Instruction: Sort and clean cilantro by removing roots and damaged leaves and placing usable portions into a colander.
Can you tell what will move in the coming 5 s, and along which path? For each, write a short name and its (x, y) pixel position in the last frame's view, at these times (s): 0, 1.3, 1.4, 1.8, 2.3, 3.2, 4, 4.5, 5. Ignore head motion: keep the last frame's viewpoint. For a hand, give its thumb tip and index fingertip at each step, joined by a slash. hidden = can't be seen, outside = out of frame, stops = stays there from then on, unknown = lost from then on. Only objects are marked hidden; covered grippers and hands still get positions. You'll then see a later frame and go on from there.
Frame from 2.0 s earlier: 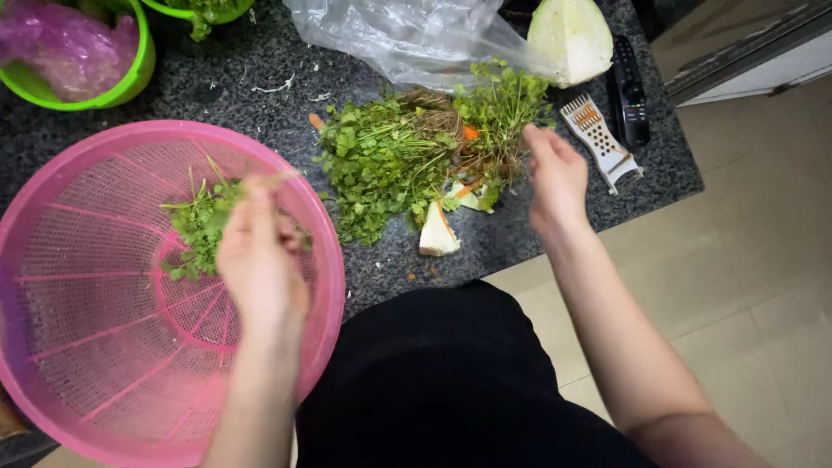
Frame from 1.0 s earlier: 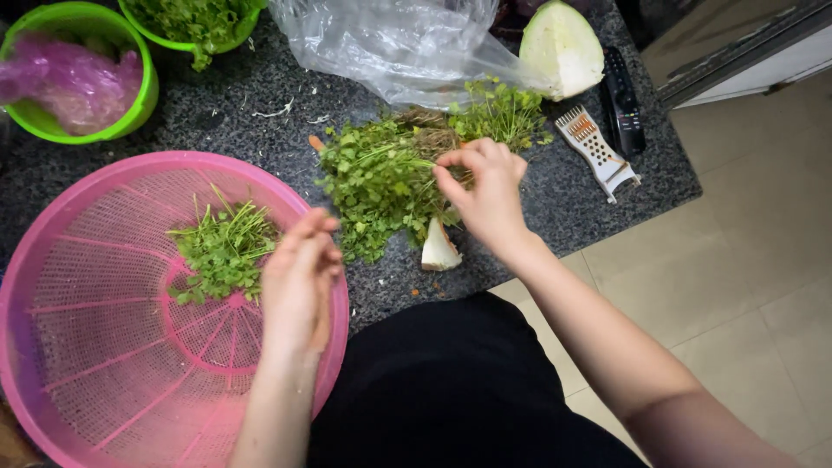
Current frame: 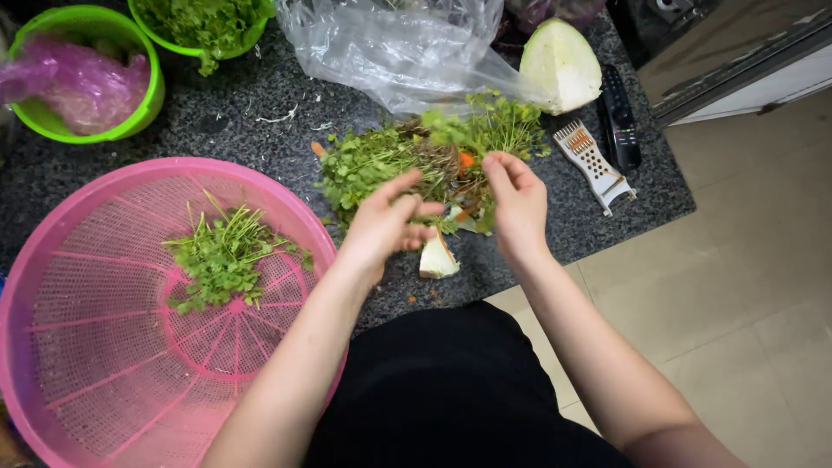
leafy cilantro sprig: (452, 135) (397, 185) (397, 188) (401, 189) (406, 200) (436, 232) (415, 228) stops
left hand: (414, 199)/(416, 175) (395, 203)/(377, 177) (394, 202)/(379, 174) (402, 203)/(392, 181) (397, 205)/(395, 186) (419, 233)/(424, 221) (402, 214)/(400, 203) (401, 216)/(400, 214) (403, 217)/(402, 215)
right hand: (490, 163)/(486, 157) (429, 219)/(419, 226) (429, 218)/(417, 226) (429, 217)/(421, 224) (429, 216)/(426, 227) (441, 208)/(422, 221) (433, 214)/(429, 216) (428, 224)/(427, 221) (428, 222)/(424, 227)

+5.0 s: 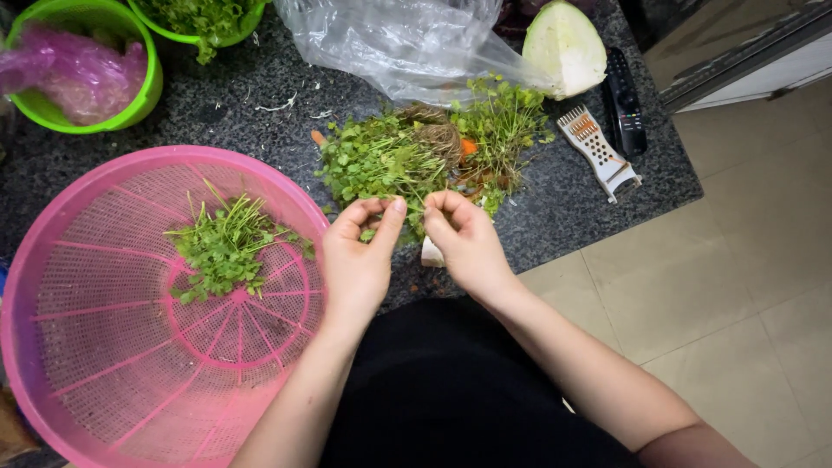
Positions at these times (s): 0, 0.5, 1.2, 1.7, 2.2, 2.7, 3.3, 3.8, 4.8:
leafy cilantro sprig: (408, 213) (367, 209) (395, 229) hidden hidden hidden hidden hidden hidden
thin cilantro sprig: hidden hidden hidden hidden (389, 169) (378, 174) (381, 185) (385, 190) (316, 193)
left hand: (400, 207)/(399, 205) (379, 214)/(379, 213) (397, 235)/(387, 229) (311, 246)/(305, 231) (294, 256)/(278, 230) (380, 209)/(387, 187) (384, 198)/(388, 192) (380, 199)/(383, 197) (348, 203)/(353, 194)
right hand: (426, 211)/(422, 216) (503, 151)/(523, 129) (419, 225)/(423, 215) (487, 163)/(512, 133) (397, 177)/(399, 170) (411, 189)/(406, 186) (406, 211)/(398, 208) (405, 217)/(399, 215) (439, 182)/(436, 188)

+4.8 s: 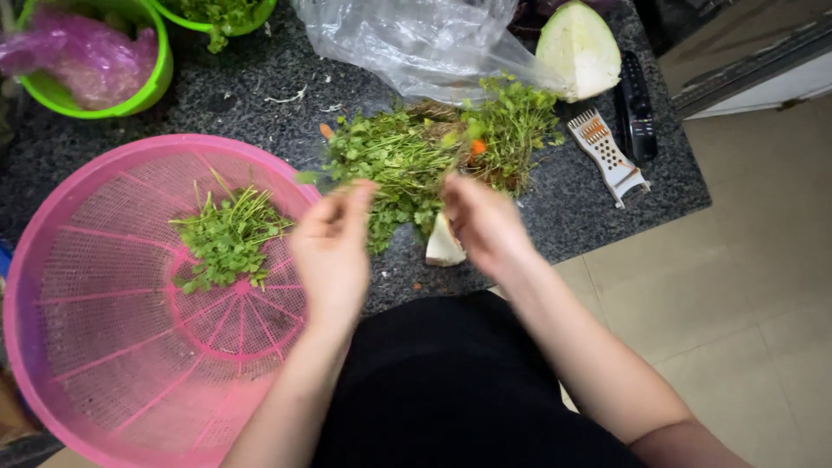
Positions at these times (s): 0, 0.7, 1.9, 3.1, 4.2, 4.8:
cilantro sprig with yellowish leaf: hidden (413, 183) (392, 178) (402, 193) (395, 222) hidden
left hand: (363, 193)/(368, 185) (316, 228)/(314, 207) (379, 187)/(396, 187) (397, 201)/(397, 187) (393, 206)/(392, 201) (270, 223)/(273, 215)
right hand: (452, 178)/(449, 184) (425, 197)/(429, 194) (429, 206)/(420, 205) (426, 216)/(422, 211) (432, 218)/(432, 213) (528, 156)/(532, 141)

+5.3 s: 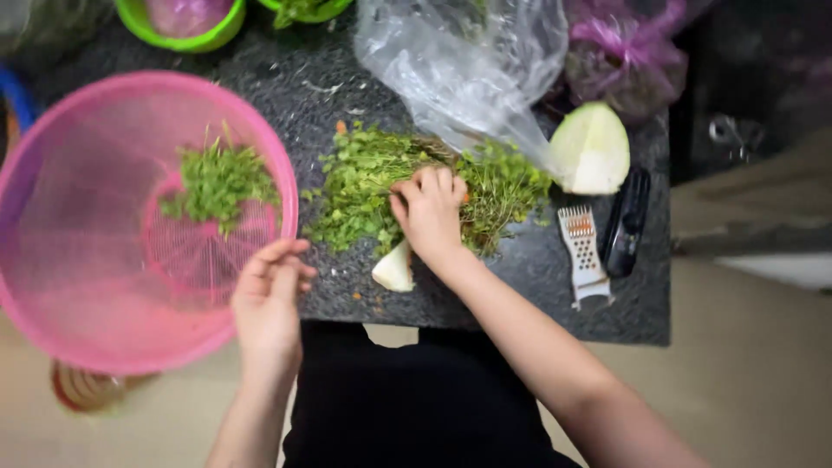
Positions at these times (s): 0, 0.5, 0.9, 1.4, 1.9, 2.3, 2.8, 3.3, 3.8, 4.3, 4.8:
cilantro sprig with pale leaves: hidden (386, 194) (391, 213) (388, 205) (439, 222) (463, 231) (430, 220) (409, 217) (386, 218) (389, 211) (388, 208)
left hand: (291, 262)/(293, 242) (369, 268)/(380, 256) (379, 217)/(384, 218) (380, 215)/(385, 210) (411, 230)/(412, 207) (374, 220)/(370, 205) (402, 237)/(405, 218) (405, 233)/(414, 227) (374, 218)/(387, 226) (382, 228)/(383, 219) (380, 219)/(379, 216)
right hand: (390, 202)/(396, 191) (411, 217)/(414, 211) (420, 243)/(419, 239) (400, 244)/(405, 237) (465, 254)/(461, 253) (481, 262)/(477, 261) (438, 249)/(439, 246) (413, 258)/(417, 257) (393, 239)/(384, 245) (396, 235)/(396, 232) (402, 233)/(399, 231)

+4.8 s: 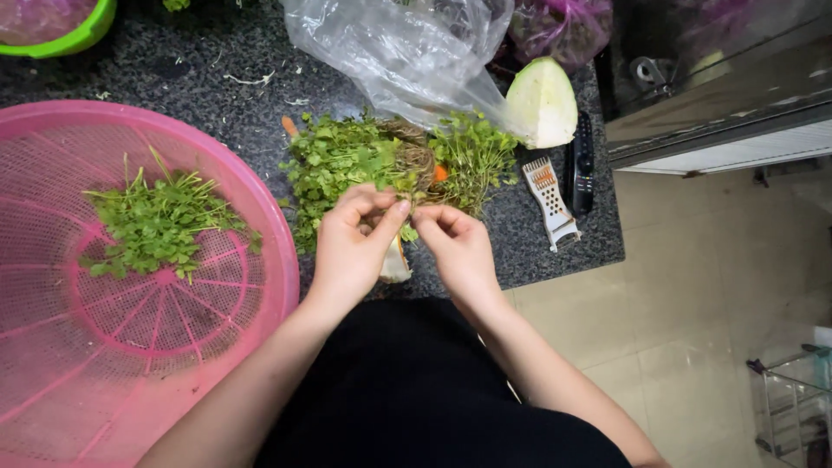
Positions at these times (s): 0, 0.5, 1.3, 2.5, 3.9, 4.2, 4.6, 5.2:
cilantro sprig with pale leaves: (400, 195) (204, 196) hidden hidden hidden hidden hidden hidden
long branching cilantro sprig: hidden hidden (381, 164) (439, 136) (377, 161) (374, 162) (352, 161) (345, 162)
left hand: (402, 208)/(396, 206) (230, 205)/(235, 202) (326, 226)/(330, 202) (380, 199)/(347, 156) (396, 191)/(403, 181) (395, 193)/(400, 184) (381, 182)/(388, 188) (364, 174)/(376, 186)
right hand: (419, 218)/(411, 217) (487, 177)/(480, 185) (392, 176)/(394, 169) (502, 146)/(509, 148) (417, 196)/(425, 187) (415, 201)/(424, 191) (409, 207)/(414, 195) (415, 199)/(418, 193)

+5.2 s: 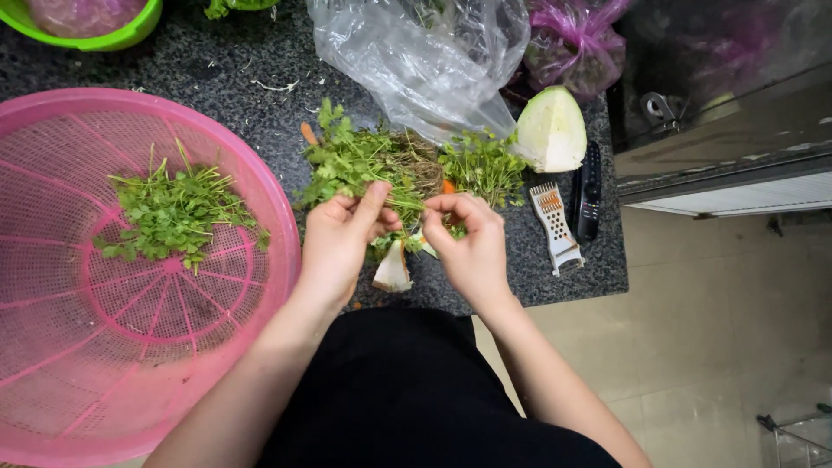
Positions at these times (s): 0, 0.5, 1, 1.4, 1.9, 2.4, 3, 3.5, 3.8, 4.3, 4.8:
long branching cilantro sprig: (361, 175) (342, 175) (308, 174) (168, 204) hidden hidden hidden hidden hidden hidden hidden
left hand: (378, 188)/(389, 201) (365, 178)/(370, 180) (336, 186)/(338, 180) (180, 215)/(200, 213) (249, 232)/(248, 212) (121, 256)/(116, 248) (130, 240)/(150, 237) (339, 173)/(361, 178) (367, 183)/(368, 173) (129, 222)/(120, 218) (143, 244)/(137, 234)
right hand: (427, 217)/(429, 210) (462, 200)/(461, 210) (481, 213)/(506, 198) (440, 210)/(451, 186) (407, 207)/(408, 196) (416, 208)/(418, 196) (410, 209)/(411, 198) (453, 187)/(452, 173) (556, 183)/(566, 165) (438, 191)/(437, 182) (421, 200)/(421, 192)

